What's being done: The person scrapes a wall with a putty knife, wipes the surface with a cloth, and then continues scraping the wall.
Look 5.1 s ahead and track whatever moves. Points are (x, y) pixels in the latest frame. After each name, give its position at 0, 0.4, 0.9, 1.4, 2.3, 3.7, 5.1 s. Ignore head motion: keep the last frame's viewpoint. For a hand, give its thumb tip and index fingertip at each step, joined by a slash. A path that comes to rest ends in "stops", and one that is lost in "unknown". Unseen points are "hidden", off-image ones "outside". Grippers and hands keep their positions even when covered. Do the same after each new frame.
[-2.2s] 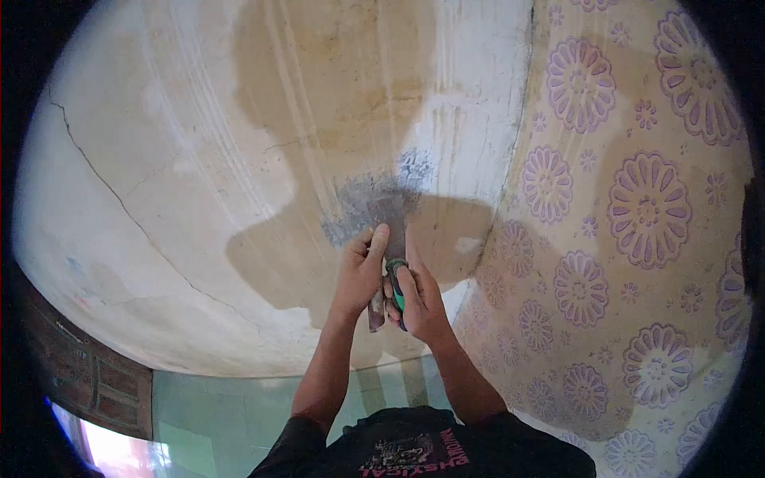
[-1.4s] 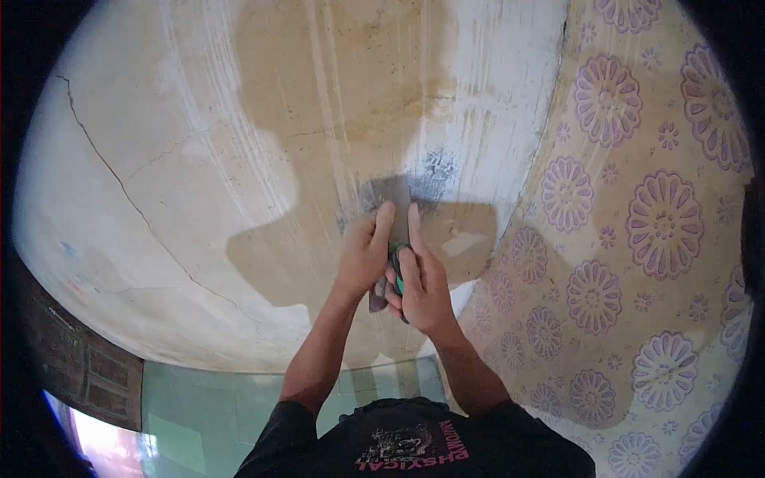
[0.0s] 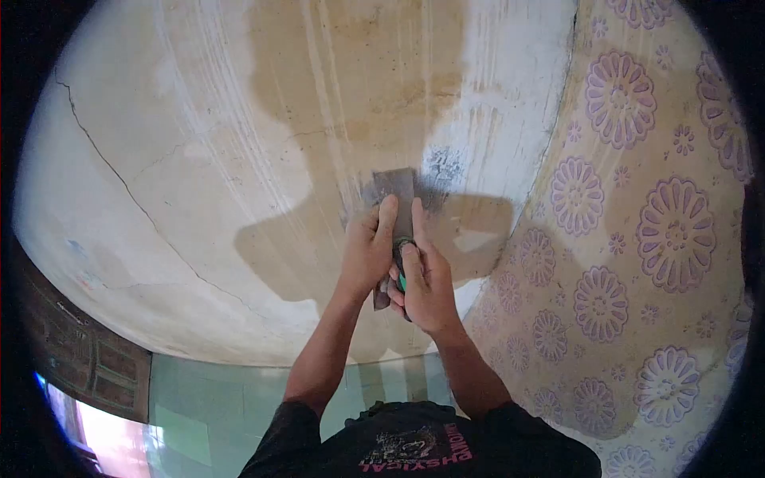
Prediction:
putty knife with green and black handle: (403, 233) (402, 238) (404, 240) (406, 236) (397, 240) (381, 220) (400, 369)
folded brown-grey sanding cloth: (381, 293) (380, 294) (382, 295) (387, 296) (384, 295) (362, 275) (347, 400)
left hand: (390, 197)/(403, 227) (391, 197)/(400, 231) (393, 200)/(401, 230) (391, 198)/(404, 233) (380, 204)/(397, 233) (365, 180)/(381, 210) (334, 364)/(343, 376)
right hand: (406, 249)/(416, 207) (405, 253)/(416, 209) (406, 255)/(415, 213) (409, 255)/(418, 211) (402, 256)/(411, 211) (384, 237)/(394, 194) (397, 380)/(395, 379)

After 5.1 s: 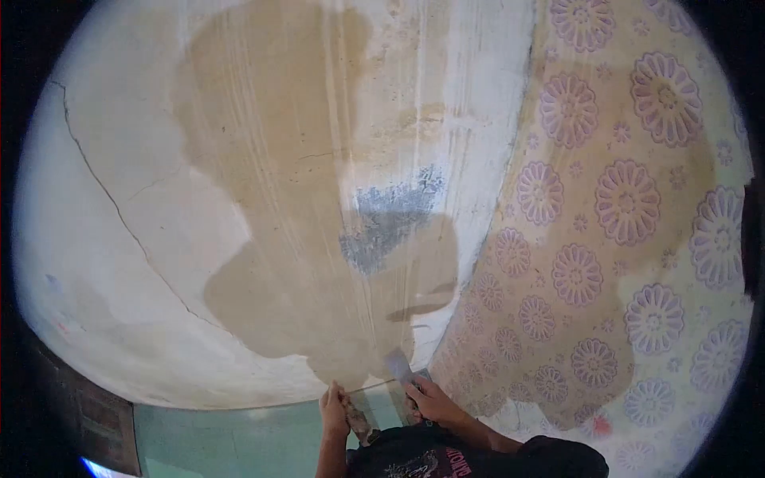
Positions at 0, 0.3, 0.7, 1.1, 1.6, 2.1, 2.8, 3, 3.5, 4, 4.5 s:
putty knife with green and black handle: (404, 376) (363, 395) (358, 408) (396, 381) (437, 362) (453, 356) (450, 351) (440, 348) (414, 282) (384, 250) (384, 246)
folded brown-grey sanding cloth: (356, 418) (338, 429) (334, 427) (325, 376) (365, 218) (392, 196) (368, 205) (410, 214) (340, 344) (361, 291) (367, 288)
left hand: (337, 386)/(347, 396) (339, 392)/(340, 387) (335, 394)/(336, 403) (313, 357)/(310, 356) (355, 256)/(353, 246) (376, 229)/(390, 202) (355, 234)/(370, 209) (384, 240)/(396, 218) (338, 311)/(345, 320) (372, 216)/(382, 235) (371, 206)/(381, 230)
right hand: (405, 387)/(400, 388) (370, 406)/(371, 397) (362, 420)/(362, 417) (396, 395)/(391, 396) (434, 370)/(422, 372) (450, 365)/(440, 368) (448, 360)/(437, 363) (440, 358)/(426, 361) (415, 287)/(406, 285) (379, 224)/(374, 237) (382, 222)/(379, 238)

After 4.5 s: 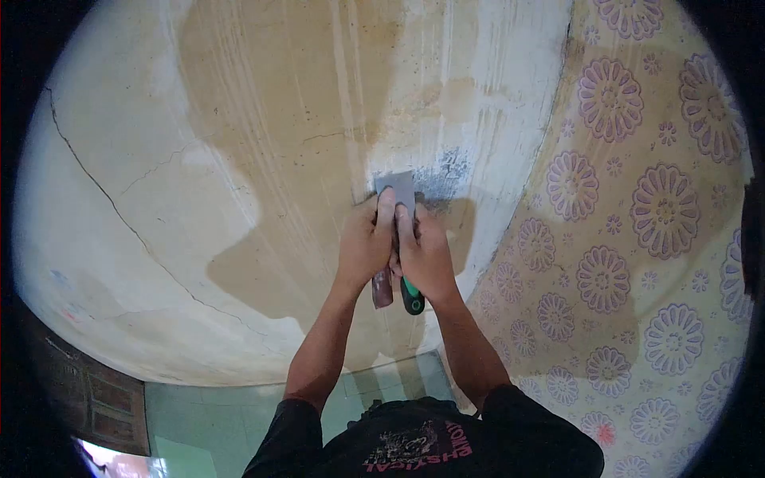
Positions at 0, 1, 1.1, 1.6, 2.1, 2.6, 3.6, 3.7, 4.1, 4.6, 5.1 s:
left hand: (388, 193)/(398, 219) (389, 182)/(400, 213) (390, 186)/(401, 218) (386, 181)/(396, 213) (383, 190)/(392, 217) (383, 198)/(392, 221) (375, 193)/(388, 219) (376, 203)/(388, 230) (375, 193)/(389, 222) (377, 192)/(390, 216) (375, 184)/(394, 212)

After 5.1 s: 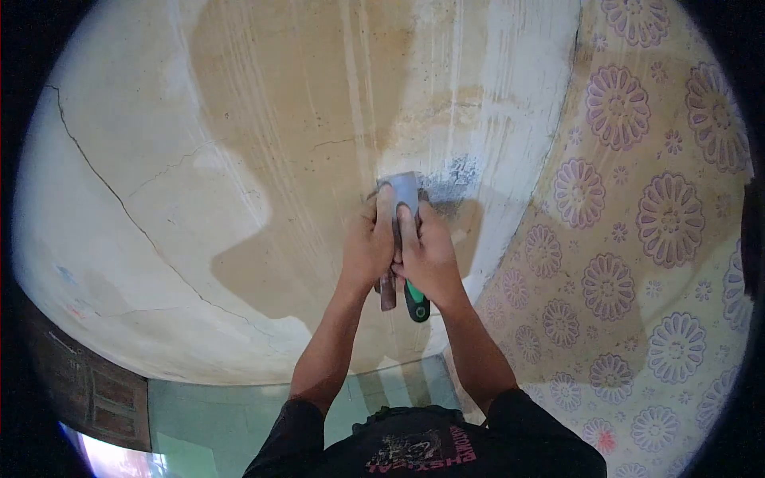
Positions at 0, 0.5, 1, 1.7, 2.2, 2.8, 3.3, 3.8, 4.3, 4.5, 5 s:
left hand: (385, 190)/(403, 217) (384, 184)/(401, 214) (382, 186)/(395, 206) (389, 185)/(406, 215) (387, 201)/(400, 218) (390, 196)/(410, 218) (389, 192)/(406, 214) (391, 196)/(408, 224) (400, 192)/(413, 221) (401, 183)/(416, 203) (399, 178)/(416, 210)
right hand: (400, 210)/(398, 226) (402, 205)/(404, 220) (402, 207)/(402, 218) (404, 209)/(405, 225) (402, 209)/(401, 213) (405, 209)/(404, 217) (404, 202)/(400, 211) (407, 213)/(403, 220) (416, 213)/(408, 220) (415, 204)/(407, 211) (415, 205)/(410, 213)

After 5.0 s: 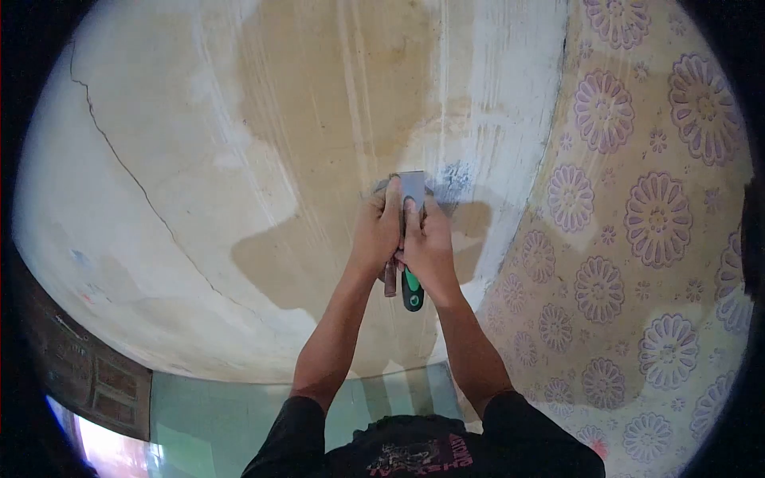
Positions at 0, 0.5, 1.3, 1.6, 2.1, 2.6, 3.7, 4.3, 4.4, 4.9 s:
putty knife with green and black handle: (410, 234) (416, 240) (436, 291) (419, 373) (399, 390) (381, 392) (374, 383) (408, 342) (410, 337) (422, 284)
folded brown-grey sanding cloth: (390, 275) (397, 281) (407, 325) (385, 391) (375, 417) (347, 413) (331, 387) (370, 353) (375, 352) (377, 323)
left hand: (394, 181)/(411, 211) (400, 187)/(416, 218) (425, 246)/(428, 270) (395, 347)/(395, 353) (370, 376)/(378, 384) (340, 374)/(349, 392) (328, 385)/(320, 370) (359, 355)/(344, 333) (365, 353)/(353, 333) (367, 311)/(372, 313)
right hand: (409, 206)/(406, 214) (417, 207)/(412, 209) (433, 263)/(427, 272) (412, 367)/(410, 362) (393, 406)/(402, 398) (374, 405)/(384, 399) (353, 390)/(366, 388) (382, 355)/(392, 347) (385, 351)/(396, 341) (409, 305)/(428, 270)

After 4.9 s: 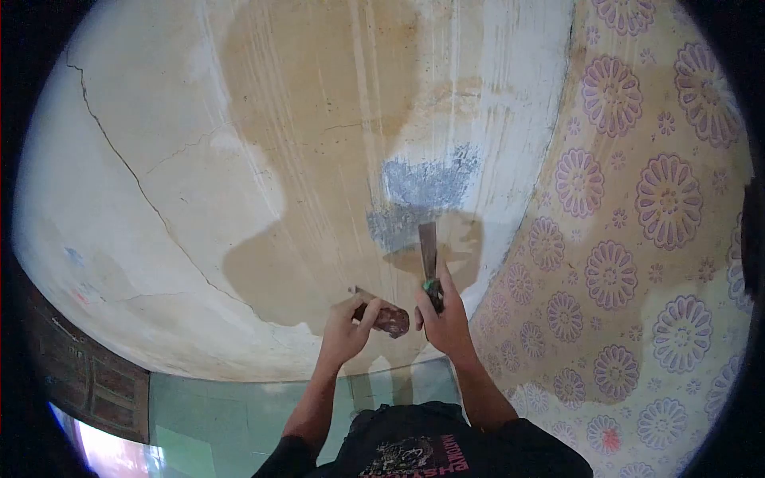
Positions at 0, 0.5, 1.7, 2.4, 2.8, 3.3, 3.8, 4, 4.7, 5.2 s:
putty knife with green and black handle: (430, 272) (411, 245) (391, 230) (391, 233) (389, 242) (388, 264) (385, 250) (387, 258) stops
folded brown-grey sanding cloth: (384, 314) (370, 301) (364, 269) (364, 291) (358, 302) (364, 321) (363, 312) stops
left hand: (373, 302)/(377, 304) (390, 273)/(387, 236) (373, 240)/(386, 200) (376, 245)/(383, 194) (375, 252)/(382, 206) (372, 285)/(381, 242) (372, 272)/(374, 227) (374, 280)/(377, 234) (375, 273)/(377, 230) (373, 280)/(376, 233)
right hand: (417, 295)/(436, 257) (405, 279)/(412, 240) (384, 258)/(388, 224) (383, 260)/(385, 227) (384, 266)/(385, 234) (380, 279)/(381, 250) (377, 274)/(378, 243) (377, 279)/(380, 249) (376, 275)/(377, 245) (375, 279)/(376, 251)

